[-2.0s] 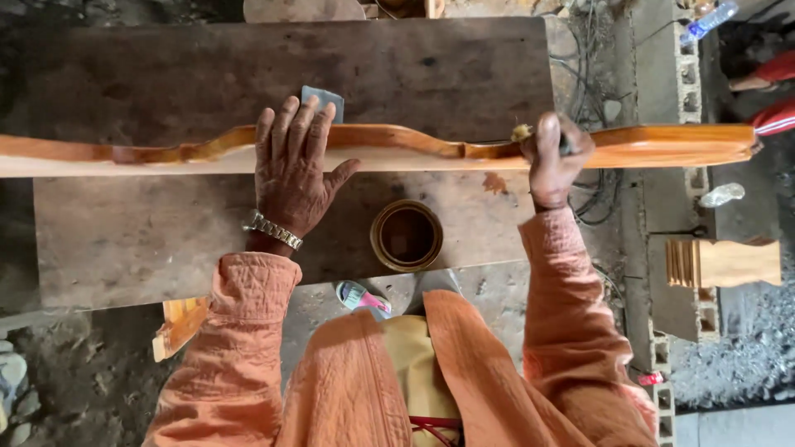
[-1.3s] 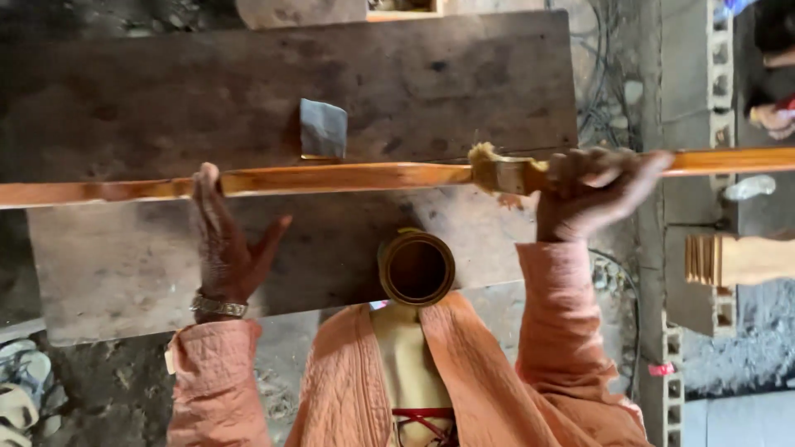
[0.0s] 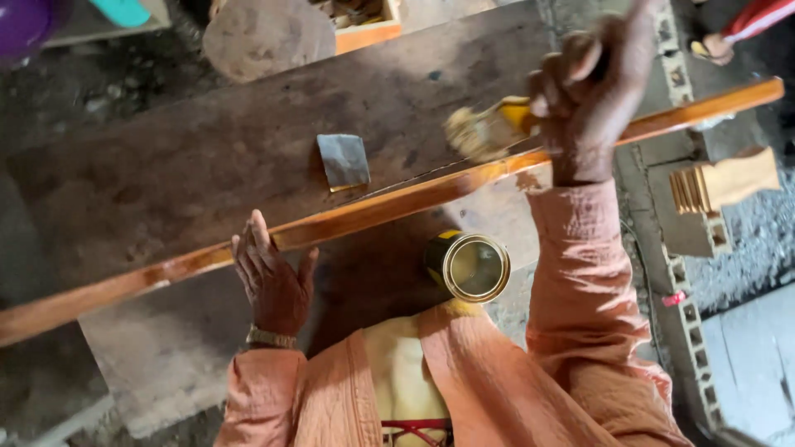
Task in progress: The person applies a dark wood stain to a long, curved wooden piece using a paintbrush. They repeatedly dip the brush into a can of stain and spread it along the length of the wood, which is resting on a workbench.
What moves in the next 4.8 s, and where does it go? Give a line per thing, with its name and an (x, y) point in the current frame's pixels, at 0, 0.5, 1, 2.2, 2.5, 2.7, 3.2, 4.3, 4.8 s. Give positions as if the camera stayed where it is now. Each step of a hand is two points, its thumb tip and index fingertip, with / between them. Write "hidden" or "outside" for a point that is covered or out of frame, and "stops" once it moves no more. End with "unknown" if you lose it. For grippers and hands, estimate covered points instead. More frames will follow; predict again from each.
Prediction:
long curved wooden piece: (370, 211) (351, 216) (347, 218) (363, 212) (370, 211) (371, 208) (379, 205) (368, 207) (359, 213)
yellow-handled paintbrush: (522, 114) (541, 186) (531, 192) (509, 307) (493, 297) (493, 287) (498, 275) (547, 287) (543, 289)
left hand: (315, 250)/(258, 219) (311, 263)/(255, 220) (311, 271)/(254, 220) (313, 277)/(259, 222) (314, 275)/(260, 223) stops
right hand: (633, 10)/(580, 77) (700, 173)/(614, 193) (698, 194)/(606, 199) (560, 298)/(525, 272) (487, 289)/(492, 285) (485, 287)/(491, 283) (484, 277)/(487, 272) (625, 277)/(591, 283) (592, 268)/(568, 275)

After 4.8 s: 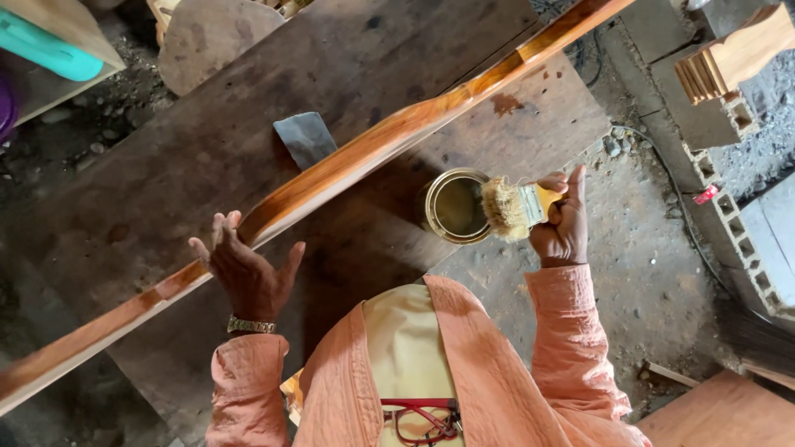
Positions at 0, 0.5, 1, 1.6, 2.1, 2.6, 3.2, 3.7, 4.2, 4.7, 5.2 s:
long curved wooden piece: (330, 175) (332, 174) (332, 188) (335, 188) (340, 182) stops
yellow-handled paintbrush: (542, 201) (506, 207) (479, 200) (495, 199) (531, 185) (517, 188) (482, 199) (539, 99) (513, 77) (500, 92) (506, 92)
right hand: (586, 165)/(563, 179) (551, 186)/(532, 199) (493, 182)/(485, 193) (569, 168)/(538, 190) (600, 144)/(571, 163) (606, 144)/(570, 163) (569, 183)/(526, 192) (710, 45)/(622, 59) (671, 29)/(569, 59) (675, 41)/(560, 81) (679, 52)/(570, 78)

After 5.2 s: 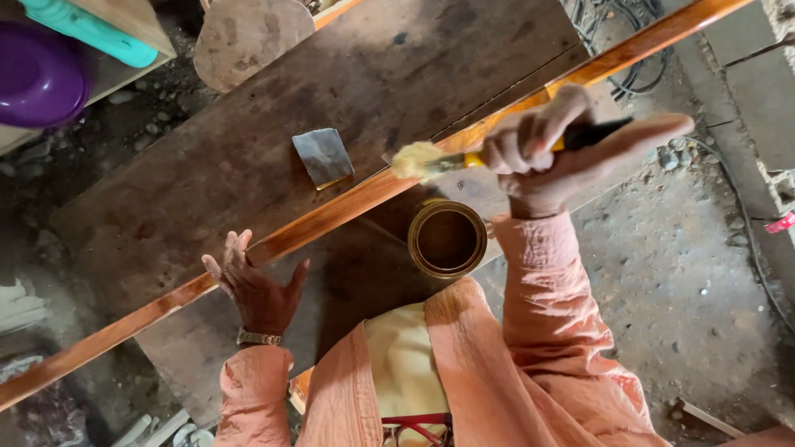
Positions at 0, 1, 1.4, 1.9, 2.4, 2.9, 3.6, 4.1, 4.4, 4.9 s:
long curved wooden piece: (344, 207) (344, 204) (337, 211) (334, 212) (337, 214) (338, 218) (333, 211) (331, 212) (322, 214) (319, 220)
yellow-handled paintbrush: (479, 158) (509, 147) (546, 96) (522, 128) (510, 144) (507, 148) (481, 166) (404, 183) (361, 196) (324, 233)
right hand: (676, 140)/(553, 148) (669, 122)/(567, 141) (768, 111)/(636, 89) (610, 93)/(582, 100) (592, 98)/(565, 130) (670, 144)/(584, 142) (620, 163)/(543, 167) (524, 203)/(450, 191) (465, 227)/(400, 217) (381, 269)/(353, 245)

